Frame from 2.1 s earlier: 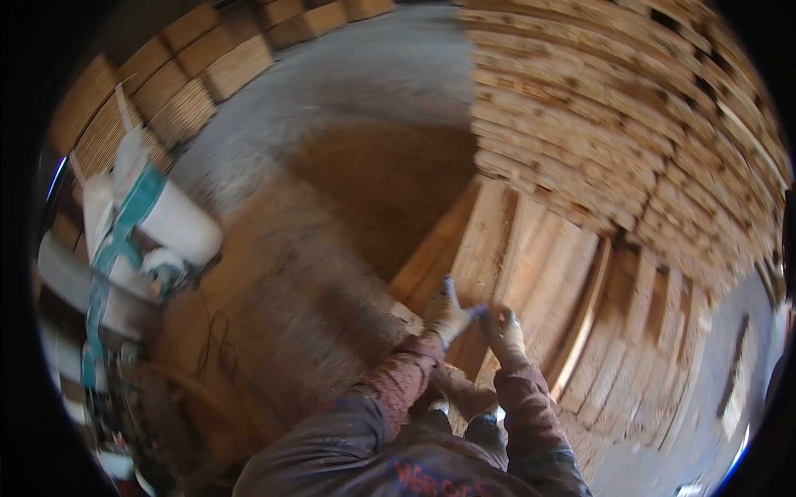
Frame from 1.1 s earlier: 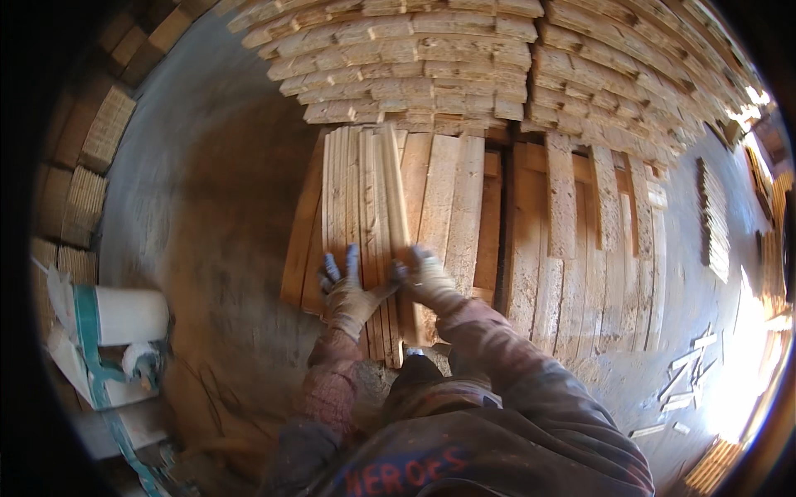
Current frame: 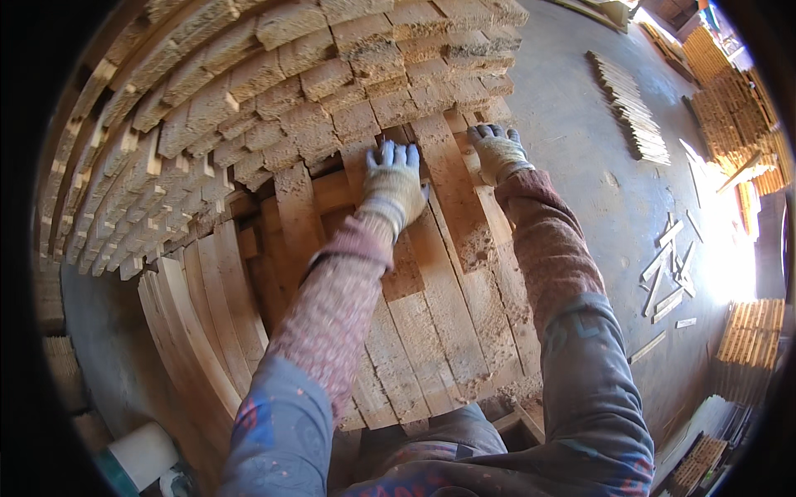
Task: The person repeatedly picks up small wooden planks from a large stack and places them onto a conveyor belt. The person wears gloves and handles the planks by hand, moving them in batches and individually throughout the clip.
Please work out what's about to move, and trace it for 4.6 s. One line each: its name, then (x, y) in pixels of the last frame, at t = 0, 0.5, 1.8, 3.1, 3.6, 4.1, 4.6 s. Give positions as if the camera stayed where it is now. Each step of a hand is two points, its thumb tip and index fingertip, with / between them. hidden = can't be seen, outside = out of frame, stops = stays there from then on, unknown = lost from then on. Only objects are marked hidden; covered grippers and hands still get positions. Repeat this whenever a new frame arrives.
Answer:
short wooden plank: (333, 193) (333, 193) (333, 193) (383, 381) (386, 383) (211, 339) hidden
left hand: (422, 191)/(408, 154) (432, 226)/(423, 192) (277, 185)/(271, 186) (276, 400)/(234, 365) (238, 384)/(197, 354) (232, 375)/(201, 354) (218, 362)/(190, 351)
right hand: (479, 170)/(474, 132) (500, 246)/(497, 204) (434, 244)/(424, 201) (462, 418)/(479, 376) (449, 430)/(476, 393) (258, 389)/(271, 365) (319, 298)/(349, 260)

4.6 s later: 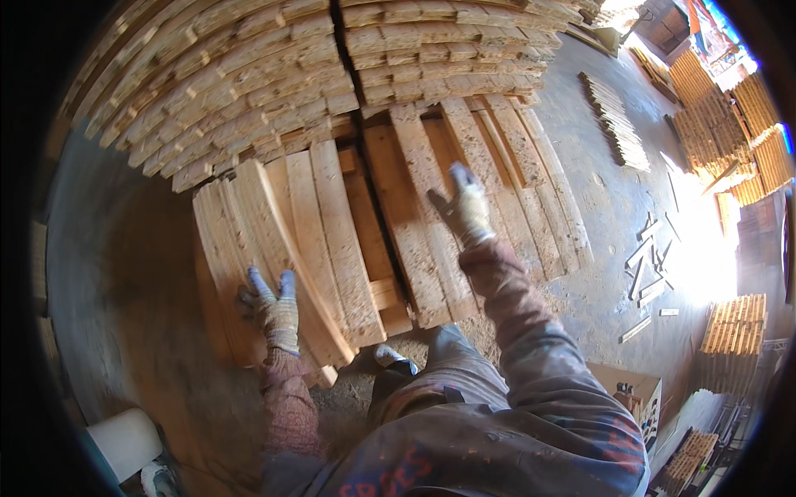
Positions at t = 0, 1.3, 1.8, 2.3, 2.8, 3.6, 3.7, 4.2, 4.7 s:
large bundle of wooden planks: (259, 273) (262, 278) (262, 278) (262, 278) (262, 278) (271, 276) (281, 270) (274, 266) (290, 306)
small bundle of wooden planks: hidden (425, 228) (451, 229) (447, 225) (471, 223) (327, 244) hidden hidden hidden
left hand: (295, 271)/(257, 263) (452, 268)/(424, 245) (477, 269)/(429, 247) (473, 264)/(428, 246) (476, 258)/(450, 252) (233, 297)/(231, 291) (233, 297)/(240, 288) (210, 302)/(238, 288) (227, 295)/(247, 281)
right hand: (426, 198)/(454, 171) (486, 226)/(509, 184) (486, 217)/(488, 220) (510, 169)/(523, 165) (486, 253)/(497, 230) (327, 273)/(359, 215) (325, 274)/(355, 221) (328, 250)/(341, 231) (328, 318)/(367, 267)

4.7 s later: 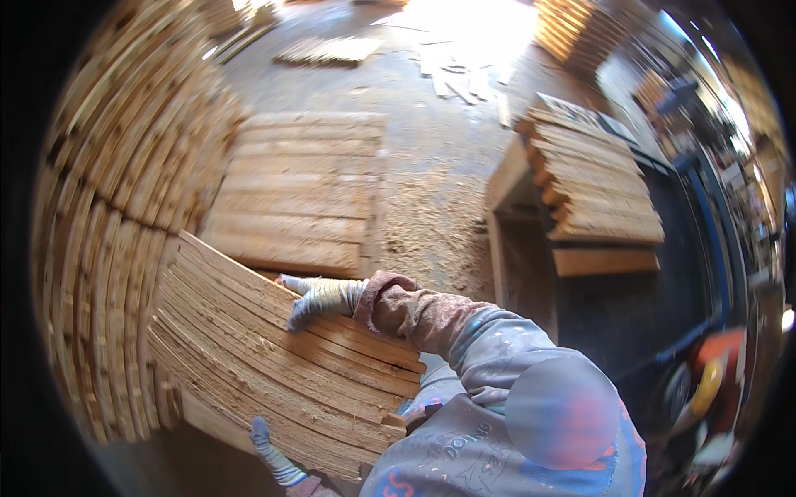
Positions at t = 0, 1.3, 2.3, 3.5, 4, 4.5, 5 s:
large bundle of wooden planks: (280, 360) (617, 326) hidden (648, 306) stops
few stacked wooden planks: hidden hidden (266, 308) (632, 261) (637, 354) (638, 347) (638, 347)
handful of wooden planks: hidden hidden (262, 442) (254, 332) (596, 250) (631, 280) (627, 262)
left hand: (257, 417)/(260, 400) (618, 287)/(626, 258) (259, 441)/(249, 455) (294, 419)/(254, 383) (589, 274)/(587, 240) (643, 290)/(633, 270) (637, 264)/(631, 256)
right hand: (294, 326)/(277, 282) (613, 384)/(603, 363) (328, 298)/(324, 263) (624, 271)/(635, 260) (633, 339)/(652, 362) (619, 288)/(613, 289) (658, 368)/(654, 375)

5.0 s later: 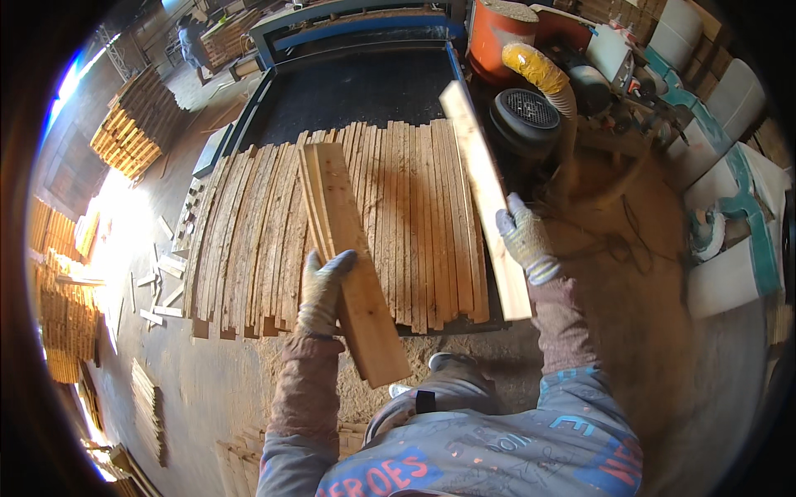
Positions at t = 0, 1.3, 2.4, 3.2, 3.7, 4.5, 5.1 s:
handful of wooden planks: (346, 261) (180, 451) outside outside outside outside outside
few overlapping wooden planks: hidden hidden outside outside outside (229, 489) outside
left hand: (350, 252)/(339, 245) (224, 474)/(218, 481) outside outside outside outside outside
right hand: (497, 212)/(503, 210) (209, 220)/(210, 219) outside outside outside (230, 486)/(227, 479) outside/(246, 496)

